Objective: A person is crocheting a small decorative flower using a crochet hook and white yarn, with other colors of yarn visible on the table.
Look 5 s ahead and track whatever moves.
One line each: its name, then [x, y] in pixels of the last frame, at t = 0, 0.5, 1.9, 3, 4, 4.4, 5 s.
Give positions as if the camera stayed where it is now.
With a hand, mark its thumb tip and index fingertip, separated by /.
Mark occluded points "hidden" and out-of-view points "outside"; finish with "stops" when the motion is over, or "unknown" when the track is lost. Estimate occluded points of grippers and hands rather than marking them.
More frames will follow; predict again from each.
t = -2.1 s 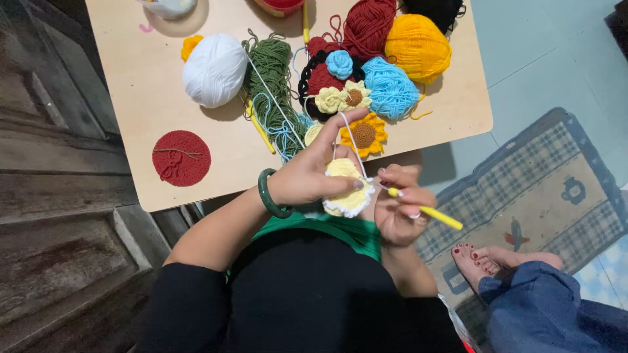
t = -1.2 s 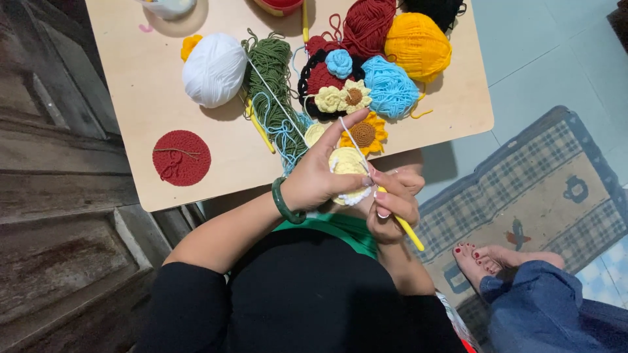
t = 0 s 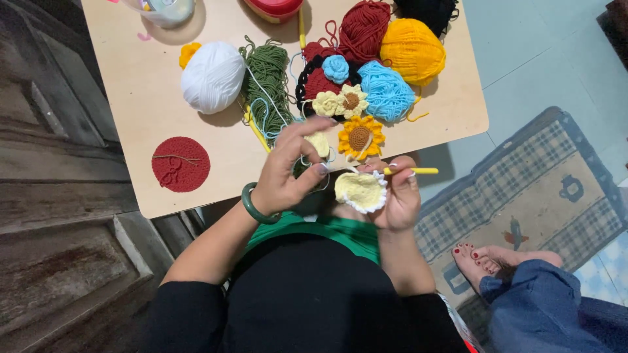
yellow-handled crochet hook: [402, 171] [397, 169] [392, 177] [391, 210] [401, 192] [405, 194] [408, 202]
pale yellow crochet flower with white edging: [361, 191] [365, 193] [353, 202] [351, 198] [345, 197] [340, 202] [330, 203]
left hand: [329, 168]/[318, 167] [332, 174]/[336, 179] [333, 174]/[337, 182] [369, 189]/[373, 163] [365, 186]/[372, 146] [362, 194]/[374, 156] [355, 204]/[381, 175]
right hand: [409, 170]/[393, 167] [404, 168]/[387, 168] [392, 178]/[374, 179] [374, 214]/[371, 198] [400, 192]/[396, 185] [404, 191]/[397, 187] [403, 209]/[392, 201]

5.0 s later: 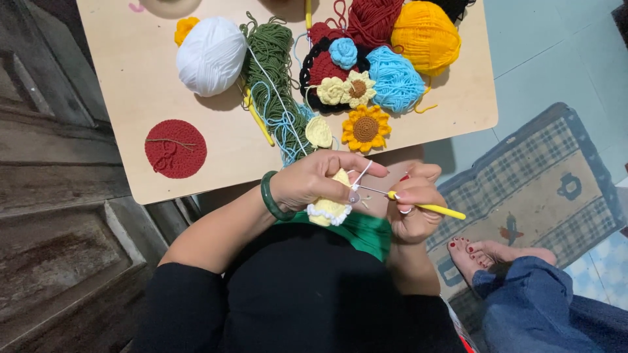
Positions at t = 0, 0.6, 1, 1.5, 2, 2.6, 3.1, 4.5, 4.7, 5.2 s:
yellow-handled crochet hook: [412, 201] [410, 186] [405, 200] [383, 220] [400, 210] [408, 211] [413, 213] [401, 193] stops
pale yellow crochet flower with white edging: [332, 199] [332, 198] [353, 192] [358, 197] [362, 196] [358, 196] [347, 196] [342, 185] [335, 186] [333, 186]
left hand: [357, 202]/[386, 172] [358, 198]/[387, 175] [373, 184]/[387, 143] [369, 184]/[387, 145] [375, 181]/[379, 136] [376, 182]/[384, 132] [365, 190]/[385, 146] [360, 174]/[380, 130] [352, 180]/[381, 139] [349, 181]/[382, 150]
right hand: [406, 208]/[395, 199] [411, 182]/[399, 182] [396, 195]/[389, 189] [372, 210]/[374, 200] [395, 211]/[390, 205] [404, 214]/[400, 208] [411, 222]/[401, 214] [399, 198]/[395, 193] [402, 200]/[397, 196] [405, 195]/[399, 189]

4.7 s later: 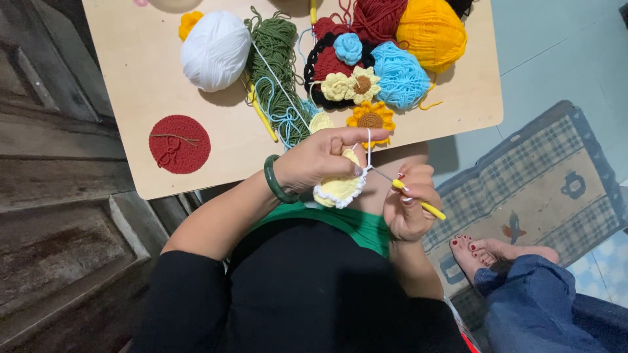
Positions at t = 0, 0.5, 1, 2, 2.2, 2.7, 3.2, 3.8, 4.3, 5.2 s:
yellow-handled crochet hook: [408, 192] [408, 190] [410, 191] [411, 198] [415, 198] [415, 189] [406, 190] [415, 181] [413, 180] [413, 187]
pale yellow crochet flower with white edging: [341, 182] [338, 183] [337, 182] [363, 192] [352, 189] [340, 188] [363, 189] [367, 188] [359, 185] [341, 169]
left hand: [357, 176]/[387, 136] [354, 177]/[387, 147] [356, 173]/[388, 147] [379, 178]/[397, 133] [367, 181]/[392, 138] [359, 183]/[394, 151] [377, 180]/[388, 167] [374, 171]/[391, 125] [363, 163]/[377, 113] [353, 169]/[360, 107]
right hand: [407, 198]/[401, 193] [410, 192]/[404, 187] [413, 195]/[404, 188] [408, 200]/[405, 196] [413, 201]/[409, 199] [424, 190]/[415, 185] [396, 193]/[393, 183] [408, 178]/[412, 177] [404, 178]/[406, 176] [396, 186]/[397, 185]

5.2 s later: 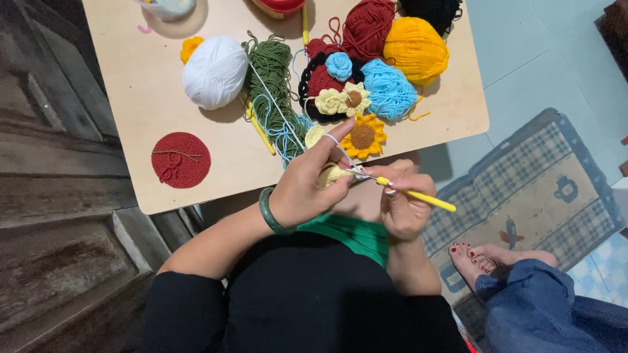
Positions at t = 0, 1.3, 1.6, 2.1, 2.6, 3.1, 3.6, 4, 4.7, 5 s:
yellow-handled crochet hook: [405, 191] [391, 210] [390, 207] [411, 204] [416, 189] [416, 194] [397, 214] [399, 210] [405, 194] [409, 194]
pale yellow crochet flower with white edging: [337, 176] [343, 177] [356, 187] [347, 191] [343, 176] [358, 172] [351, 183] [353, 182] [354, 188] [350, 189]
ball of white yarn: [215, 73] [215, 73] [215, 73] [223, 88] stops
left hand: [348, 176]/[352, 117] [352, 174]/[341, 114] [368, 182]/[335, 104] [361, 192]/[357, 106] [357, 181]/[359, 105] [356, 182]/[366, 107] [372, 186]/[373, 107] [374, 181]/[379, 116] [375, 188]/[373, 108] [371, 192]/[375, 110]
right hand: [389, 191]/[390, 191] [373, 200]/[367, 198] [376, 199]/[369, 198] [402, 213]/[390, 205] [417, 191]/[403, 184] [409, 198]/[402, 192] [375, 220]/[378, 208] [375, 196]/[380, 204] [406, 193]/[404, 188] [408, 193]/[407, 189]

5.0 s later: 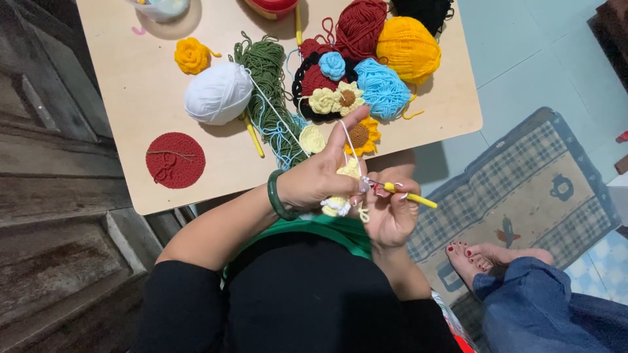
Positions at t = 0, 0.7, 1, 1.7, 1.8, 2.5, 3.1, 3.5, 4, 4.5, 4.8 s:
yellow-handled crochet hook: [402, 193] [409, 192] [410, 193] [400, 198] [404, 192] [391, 158] [391, 161] [397, 166] [397, 201] [398, 209] [395, 213]
pale yellow crochet flower with white edging: [342, 188] [333, 186] [333, 184] [357, 188] [364, 186] [361, 185] [362, 190] [356, 186] [357, 189] [358, 196] [355, 197]
left hand: [364, 190]/[367, 109] [350, 194]/[372, 122] [348, 189]/[381, 125] [376, 188]/[388, 120] [373, 189]/[384, 121] [339, 165]/[346, 139] [339, 171]/[339, 171] [341, 165]/[363, 158] [364, 172]/[375, 145] [379, 193]/[378, 142] [371, 192]/[373, 146]
right hand: [402, 192]/[400, 188] [404, 196]/[396, 193] [406, 196]/[394, 195] [390, 200]/[383, 188] [398, 193]/[387, 185] [389, 156]/[378, 151] [384, 160]/[374, 159] [390, 164]/[381, 159] [383, 198]/[376, 194] [386, 219]/[383, 207] [379, 226]/[375, 215]

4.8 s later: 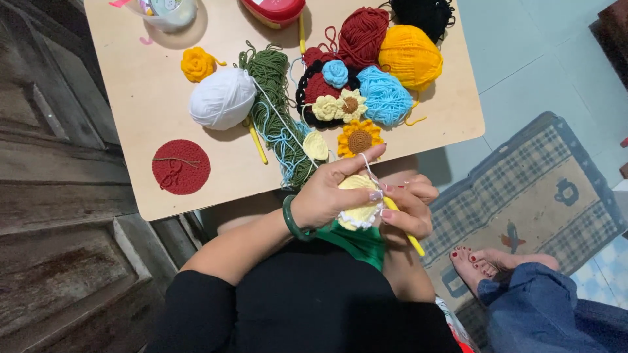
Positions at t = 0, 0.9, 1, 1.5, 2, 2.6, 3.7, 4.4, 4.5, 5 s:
yellow-handled crochet hook: [399, 218] [419, 213] [420, 215] [402, 208] [408, 212] [417, 208] [409, 200] [405, 194] [407, 190] [408, 182]
pale yellow crochet flower with white edging: [359, 201] [353, 203] [350, 204] [353, 201] [355, 204] [345, 205] [336, 197] [357, 197] stops
left hand: [376, 197]/[377, 150] [369, 202]/[381, 155] [368, 204]/[381, 158] [373, 194]/[380, 148] [375, 196]/[387, 152] [364, 199]/[387, 162] [352, 192]/[380, 156] [367, 185]/[380, 148] [361, 175]/[375, 142] [368, 197]/[370, 132]
right hand: [383, 230]/[380, 219] [414, 222]/[410, 219] [414, 222]/[409, 219] [393, 209]/[389, 206] [402, 215]/[399, 209] [420, 213]/[412, 209] [408, 202]/[403, 200] [396, 193]/[393, 190] [403, 189]/[397, 188] [405, 182]/[399, 179]

